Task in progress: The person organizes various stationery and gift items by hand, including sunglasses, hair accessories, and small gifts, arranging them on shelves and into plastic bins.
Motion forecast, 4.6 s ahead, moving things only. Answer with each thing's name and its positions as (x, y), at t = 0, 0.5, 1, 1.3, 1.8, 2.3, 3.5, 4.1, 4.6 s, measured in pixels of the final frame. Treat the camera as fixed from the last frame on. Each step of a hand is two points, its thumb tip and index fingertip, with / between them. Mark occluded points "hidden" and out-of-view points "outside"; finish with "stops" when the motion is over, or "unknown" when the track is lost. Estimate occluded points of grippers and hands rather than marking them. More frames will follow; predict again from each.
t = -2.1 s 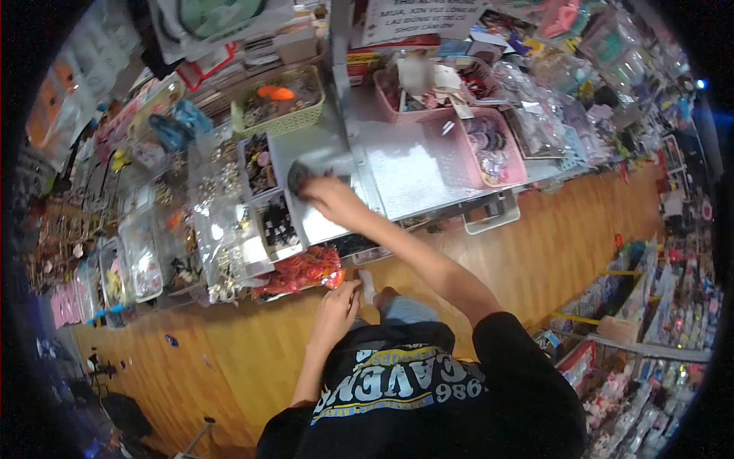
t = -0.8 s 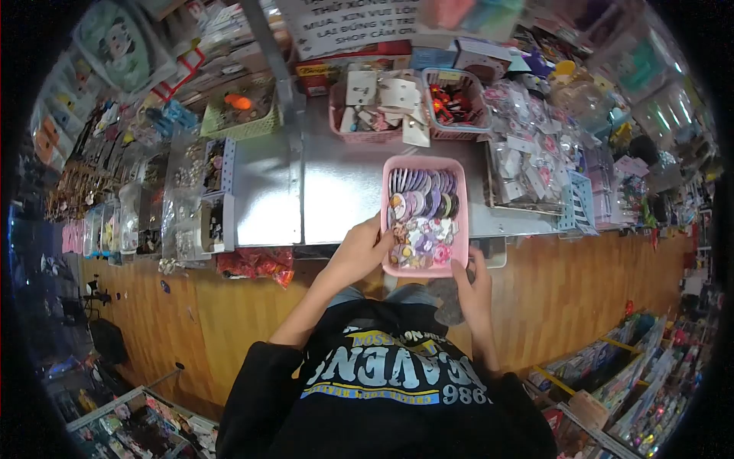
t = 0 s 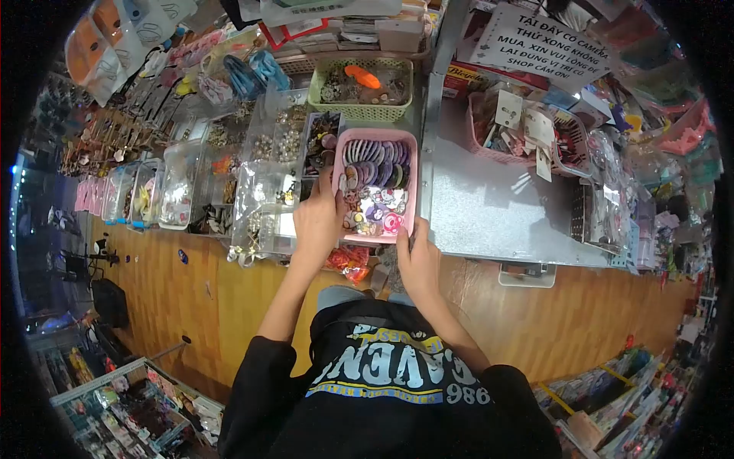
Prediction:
gray cleaning cloth: (390, 266) (407, 241) (476, 219) (463, 198) (441, 132) hidden hidden hidden hidden
pink basket of round purple items: (375, 185) (380, 164) (400, 195) (388, 192) (394, 222) (404, 227) (527, 236) (532, 223) (532, 223)
white basket of red hair clips: (570, 142) (570, 142) (570, 142) (570, 142) (570, 142) (570, 142) (571, 144) (600, 162) (381, 168)
left hand: (339, 195)/(331, 176) (340, 170)/(331, 151) (391, 236)/(401, 234) (380, 223)/(400, 234) (375, 270)/(388, 274) (381, 269)/(393, 273) (505, 252)/(493, 272) (490, 212)/(492, 214) (344, 205)/(351, 185)
right hand: (402, 231)/(411, 221) (414, 197)/(426, 191) (457, 178)/(454, 170) (429, 160)/(430, 153) (447, 134)/(461, 119) (384, 254)/(382, 230) (576, 173)/(573, 163) (605, 220)/(606, 200) (402, 219)/(397, 206)

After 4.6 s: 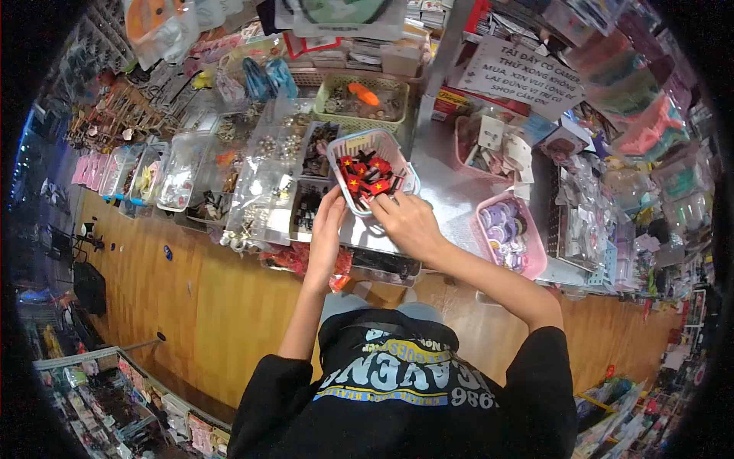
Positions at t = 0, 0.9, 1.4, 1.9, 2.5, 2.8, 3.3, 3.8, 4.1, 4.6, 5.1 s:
gray cleaning cloth: hidden (408, 152) (425, 193) (426, 202) (536, 272) (524, 299) (462, 327) (372, 306) (369, 301) (438, 253) (479, 241)
pink basket of round purple items: (509, 235) (509, 235) (509, 235) (509, 235) (509, 235) (510, 243) (423, 257) (360, 226) stops
white basket of red hair clips: (372, 171) (371, 147) (367, 147) (376, 146) stops
left hand: (336, 199)/(344, 185) (333, 222)/(331, 186) (333, 184)/(326, 164) (339, 176)/(339, 165) (453, 250)/(453, 229) (492, 239)/(476, 220) (387, 256)/(373, 235) (328, 270)/(321, 256) (328, 267)/(321, 251) (322, 271)/(317, 257) (309, 254)/(348, 249)
right hand: (386, 218)/(382, 206) (422, 165)/(408, 153) (420, 166)/(428, 142) (422, 162)/(429, 164) (545, 265)/(553, 258) (541, 270)/(543, 266) (464, 294)/(463, 282) (382, 268)/(388, 272) (383, 266)/(389, 269) (468, 235)/(459, 229) (506, 238)/(508, 238)

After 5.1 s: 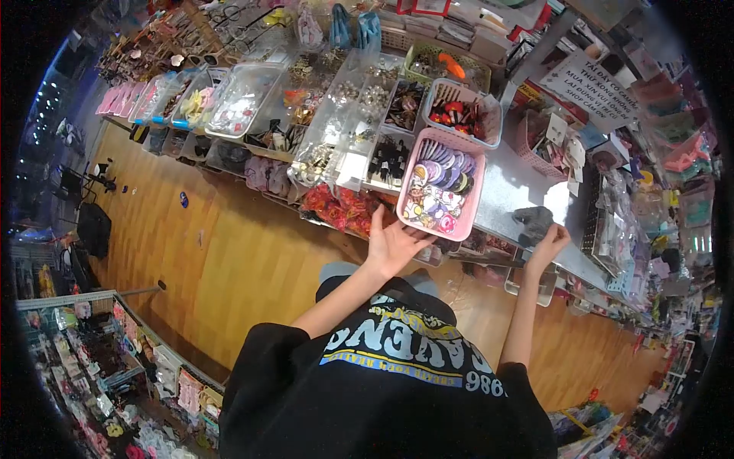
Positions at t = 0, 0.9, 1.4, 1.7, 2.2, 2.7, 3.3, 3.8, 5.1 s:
gray cleaning cloth: (532, 224) (559, 216) (560, 201) (553, 192) (562, 190) (552, 199) (570, 187) (568, 195) (558, 206)
pink basket of carded accessories: (548, 143) (548, 143) (551, 145) (555, 150) (561, 146) (563, 148) (559, 147) (561, 150) (556, 181)
left hand: (382, 203)/(420, 205) (418, 254)/(416, 240) (542, 165)/(524, 136) (563, 179)/(578, 142) (570, 168)/(589, 155) (573, 164)/(582, 145) (538, 117)/(521, 99) (550, 120)/(539, 102) (555, 216)/(538, 197)
right hand: (557, 225)/(557, 226) (565, 187)/(565, 181) (576, 172)/(573, 172) (570, 168)/(574, 171) (577, 164)/(580, 169) (572, 176)/(567, 180) (585, 167)/(585, 167) (586, 175)/(587, 175) (573, 176)/(570, 165)

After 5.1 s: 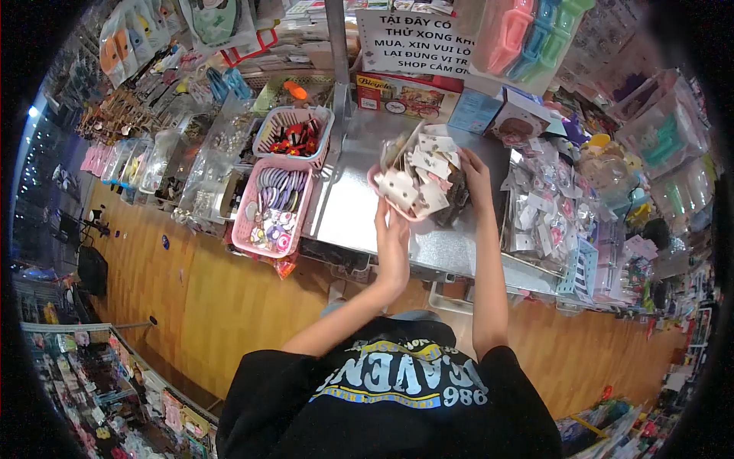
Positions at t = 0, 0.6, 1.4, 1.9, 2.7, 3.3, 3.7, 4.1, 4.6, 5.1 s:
gray cleaning cloth: (452, 201) (445, 273) (429, 265) (454, 309) (467, 311) (439, 224) (378, 150) (361, 139) (360, 152) (404, 161)
pink basket of round purple items: (274, 207) (274, 207) (334, 206) (379, 147) (368, 142) stops
white basket of red hair clips: (294, 134) (294, 134) (294, 134) (294, 134) (279, 174) (271, 203) stops
pink basket of carded accessories: (419, 172) (413, 181) (423, 186) (450, 227) (449, 225) (361, 148) (304, 129) (290, 130) (292, 142) (322, 126)
left hand: (398, 214)/(386, 197) (244, 263)/(244, 257) (303, 252)/(297, 237) (367, 175)/(354, 171) (269, 207)/(279, 196) (229, 113)/(260, 113) (231, 87)/(268, 104) (211, 101)/(251, 119) (222, 119)/(255, 135) (237, 83)/(275, 106)
right hand: (463, 161)/(462, 148) (448, 225)/(447, 218) (438, 231)/(437, 224) (465, 267)/(461, 260) (476, 267)/(476, 252) (425, 179)/(415, 171) (350, 117)/(349, 111) (330, 108)/(336, 101) (335, 117)/(334, 107) (384, 111)/(385, 101)

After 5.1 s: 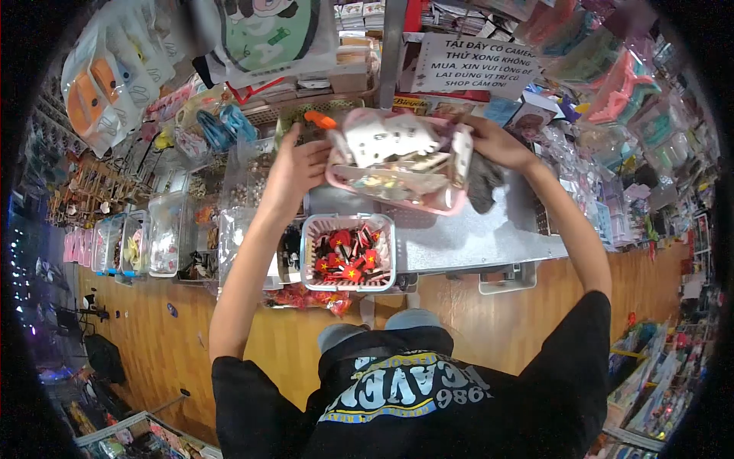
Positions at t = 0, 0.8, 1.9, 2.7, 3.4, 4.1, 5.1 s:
gray cleaning cloth: (483, 182) (506, 231) (505, 232) (521, 236) (540, 275) (518, 284) (483, 302)
white basket of red hair clips: (349, 252) (349, 252) (342, 187) (341, 173) stops
pink basket of carded accessories: (398, 161) (498, 168) (486, 159) stops
small white box of black clips: (291, 252) (291, 252) (291, 252) (291, 252) (294, 250) (349, 231) (307, 234)
left hand: (296, 123)/(330, 144) (415, 196)/(412, 194) (340, 218)/(358, 190) (449, 257)/(453, 228) (314, 277)/(290, 274) (333, 247)/(324, 240) (286, 255)/(279, 253)
right hand: (457, 138)/(446, 124) (523, 197)/(527, 189) (525, 196)/(533, 186) (524, 200)/(535, 177) (551, 249)/(547, 247) (524, 259)/(521, 255) (484, 277)/(482, 271)

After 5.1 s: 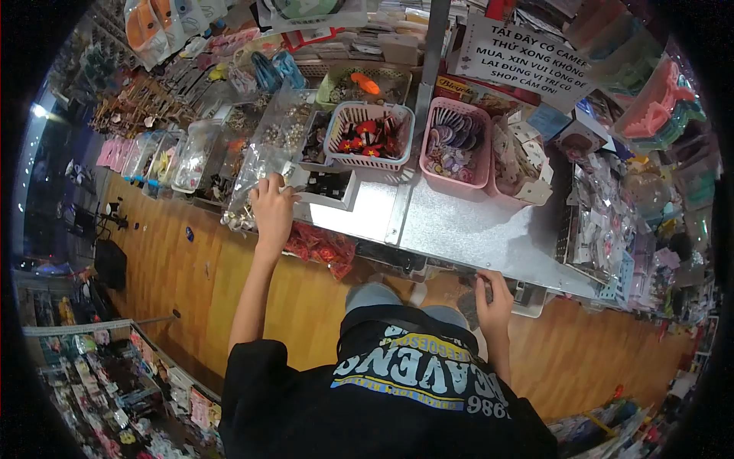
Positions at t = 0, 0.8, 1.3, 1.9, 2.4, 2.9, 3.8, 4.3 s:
gray cleaning cloth: (471, 305) (385, 289) (459, 231) (528, 257) (516, 233) (521, 263) (490, 201) (489, 193)
pink basket of round purple items: (456, 145) (456, 145) (456, 145) (456, 145) (456, 145) (454, 151) (432, 239) (442, 230)
pink basket of carded accessories: (520, 162) (520, 162) (520, 162) (520, 162) (521, 168) (525, 198) (467, 140) (464, 139)
small white box of black clips: (322, 185) (309, 189) (310, 195) stops
left hand: (296, 198)/(291, 194) (321, 215)/(314, 215) (351, 318)/(330, 303) outside (433, 291)/(432, 259) (451, 192)/(458, 185) (414, 297)/(432, 291) (426, 280)/(402, 235)
right hand: (481, 281)/(481, 273) (384, 272)/(390, 256) (449, 239)/(462, 215) (535, 242)/(538, 224) (530, 216)/(534, 209) (531, 248)/(538, 242) (480, 193)/(475, 187) (502, 160)/(499, 145)

